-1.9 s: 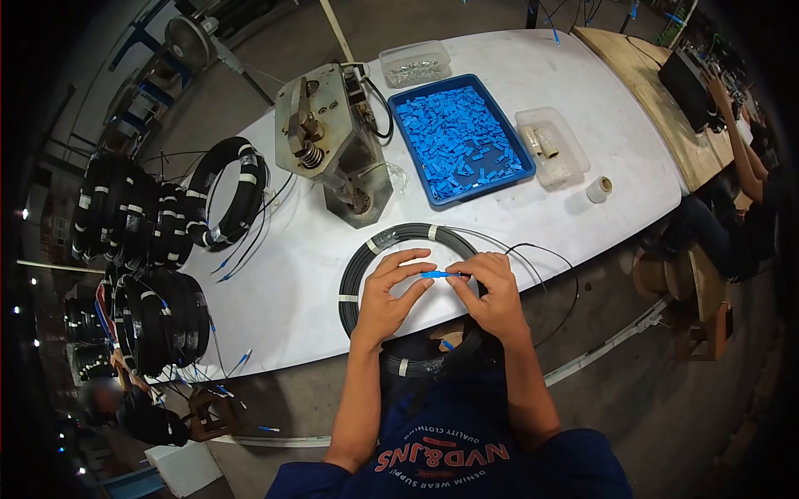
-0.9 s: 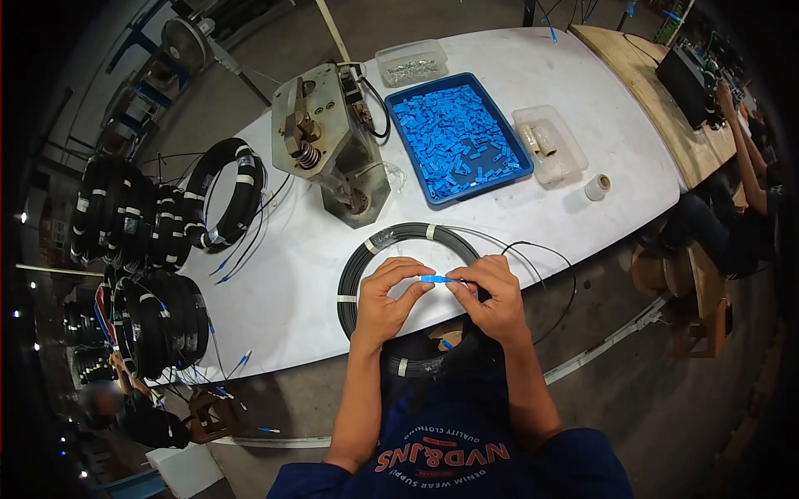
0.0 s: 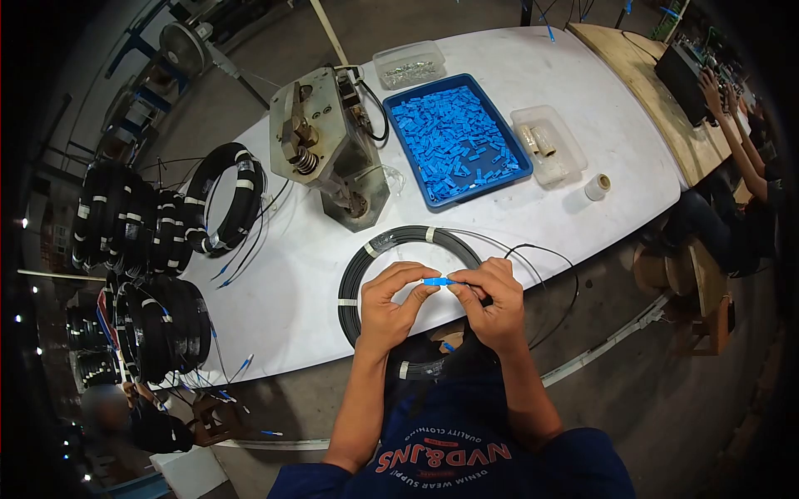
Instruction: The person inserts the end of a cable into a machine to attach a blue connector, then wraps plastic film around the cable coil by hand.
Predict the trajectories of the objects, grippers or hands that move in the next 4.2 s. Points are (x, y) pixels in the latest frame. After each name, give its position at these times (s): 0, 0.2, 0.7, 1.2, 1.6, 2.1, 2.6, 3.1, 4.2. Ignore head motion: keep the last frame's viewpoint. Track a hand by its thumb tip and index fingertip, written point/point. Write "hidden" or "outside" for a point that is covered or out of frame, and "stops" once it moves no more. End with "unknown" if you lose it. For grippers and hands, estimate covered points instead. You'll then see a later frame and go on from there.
small blue cable connector: (436, 282) (440, 267) (459, 260) (498, 240) (535, 213) (553, 191) (542, 191) hidden (539, 191)
left hand: (436, 285)/(434, 274) (440, 275)/(441, 257) (459, 267)/(462, 252) (499, 248)/(503, 233) (534, 218)/(536, 209) (549, 192)/(552, 186) (540, 197)/(542, 187) unknown
right hand: (449, 289)/(453, 280) (447, 285)/(450, 271) (463, 271)/(467, 262) (493, 252)/(500, 244) (532, 224)/(541, 216) (548, 200)/(556, 195) (569, 170)/(571, 160) (549, 172)/(544, 170) (561, 155)/(563, 151)

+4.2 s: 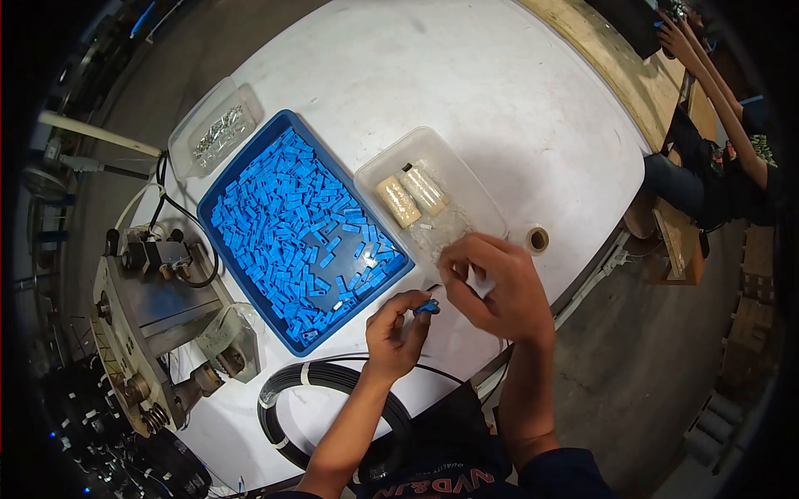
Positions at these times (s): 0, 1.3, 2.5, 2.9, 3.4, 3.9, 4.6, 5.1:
small blue cable connector: (428, 307) (430, 338) (433, 334) (432, 332) (429, 324) (426, 325) (426, 323) (288, 363)
left hand: (422, 311)/(429, 294) (433, 340)/(431, 311) (424, 340)/(426, 321) (423, 338)/(427, 320) (423, 332)/(427, 313) (418, 337)/(424, 328) (419, 334)/(425, 324) (293, 367)/(303, 356)
right hand: (450, 274)/(453, 267) (441, 346)/(448, 337) (455, 337)/(448, 323) (450, 334)/(446, 322) (435, 336)/(449, 298) (429, 333)/(434, 310) (429, 334)/(434, 310) (390, 398)/(414, 333)

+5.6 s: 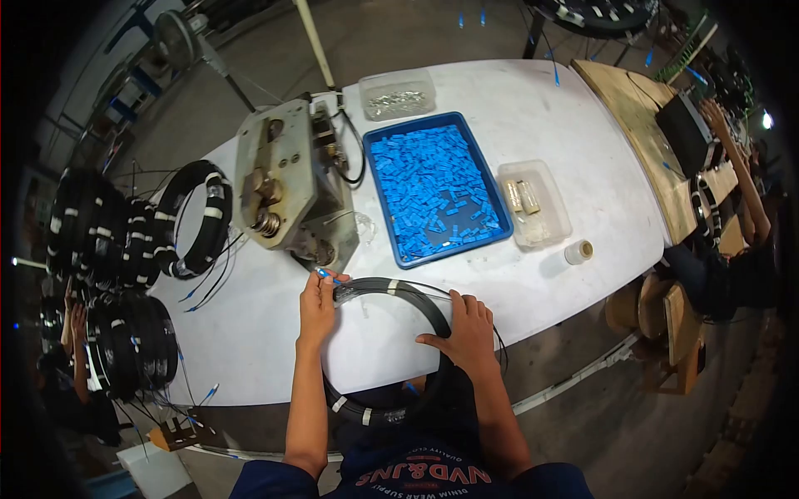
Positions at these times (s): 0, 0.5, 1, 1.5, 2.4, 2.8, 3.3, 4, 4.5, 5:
black cable coil with white tape bands: (386, 351) (382, 354) (343, 354) (305, 318) (310, 292) (308, 291) (277, 341) (282, 330) (278, 320) (289, 327)
small blue cable connector: (325, 274) (311, 290) (273, 393) (282, 387) (231, 221) (164, 259) (142, 339) (143, 342) hidden hidden
left hand: (329, 276)/(337, 278) (312, 290)/(323, 290) (303, 333)/(283, 295) (264, 313)/(253, 301) (248, 315)/(241, 302) (246, 316)/(238, 306) (229, 347)/(207, 315) (249, 343)/(207, 293) (190, 347)/(144, 299) (186, 304)/(197, 294)
right hand: (420, 339)/(456, 295) (430, 330)/(440, 310) (386, 326)/(383, 296) (345, 303)/(320, 278) (335, 334)/(339, 73) (351, 373)/(344, 196) (325, 316)/(305, 262) (321, 326)/(316, 238) (331, 321)/(316, 276) (363, 313)/(354, 270)

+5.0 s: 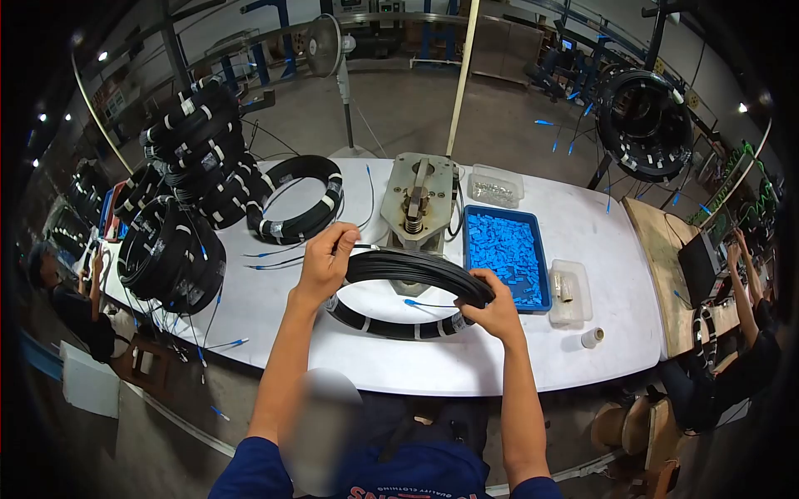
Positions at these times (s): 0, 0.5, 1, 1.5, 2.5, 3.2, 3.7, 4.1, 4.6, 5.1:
black cable coil with white tape bands: (407, 294) (400, 293) (399, 297) (400, 293) (401, 302) (405, 314) (410, 298) stops
left hand: (356, 233)/(358, 234) (374, 292)/(348, 258) (365, 292)/(346, 268) (352, 295)/(346, 286) (351, 287)/(342, 283) (360, 287)/(354, 280) (363, 273)/(353, 261) (370, 268)/(356, 244) (362, 270)/(346, 277) (391, 262)/(376, 211)
right hand: (462, 306)/(467, 275) (482, 280)/(462, 280) (451, 306)/(465, 294) (459, 303)/(469, 290) (460, 300)/(470, 289) (461, 308)/(477, 294) (466, 298)/(481, 285) (464, 287)/(486, 264) (451, 268)/(452, 237) (449, 267)/(457, 236)

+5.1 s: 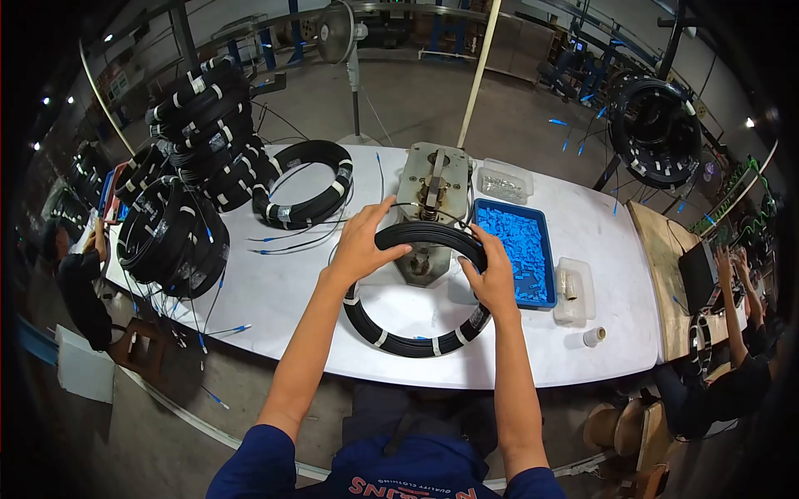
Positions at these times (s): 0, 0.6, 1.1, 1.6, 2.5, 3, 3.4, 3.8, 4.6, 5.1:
left hand: (407, 251)/(393, 199) (387, 263)/(383, 234) (386, 260)/(381, 229) (380, 258)/(366, 238) (377, 248)/(359, 227) (383, 264)/(373, 249) (373, 256)/(365, 258) (350, 254)/(362, 267) (353, 246)/(354, 240) (345, 240)/(336, 221)
right hand: (464, 258)/(474, 228) (498, 257)/(497, 252) (501, 275)/(508, 254) (464, 283)/(478, 251) (456, 255)/(470, 226) (469, 261)/(475, 248) (502, 265)/(485, 258) (501, 268)/(486, 260) (507, 263)/(486, 267) (509, 260)/(497, 260)

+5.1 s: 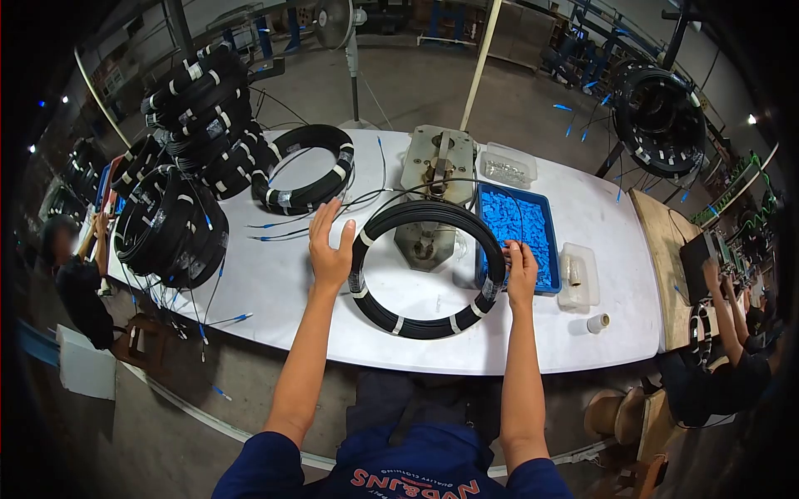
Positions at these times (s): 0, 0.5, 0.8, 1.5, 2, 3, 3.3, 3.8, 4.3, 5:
roll of clear plastic film: (597, 323) (597, 323) (597, 323) (597, 323) (597, 323) (600, 319) (571, 298) (494, 291) (472, 294) (458, 344)
left hand: (349, 223)/(339, 204) (344, 233)/(342, 213) (348, 267)/(338, 246) (485, 324)/(487, 316) (574, 332)/(574, 323) (590, 321)/(591, 302) (563, 307)/(564, 288) (472, 303)/(475, 290) (449, 295)/(442, 297) (448, 347)/(450, 342)
right hand: (516, 244)/(503, 244) (521, 248)/(517, 238) (528, 267)/(532, 256) (539, 342)/(536, 336) (589, 343)/(593, 339) (610, 324)/(610, 311) (585, 303)/(580, 283) (502, 304)/(506, 267) (473, 310)/(485, 272) (449, 348)/(454, 334)

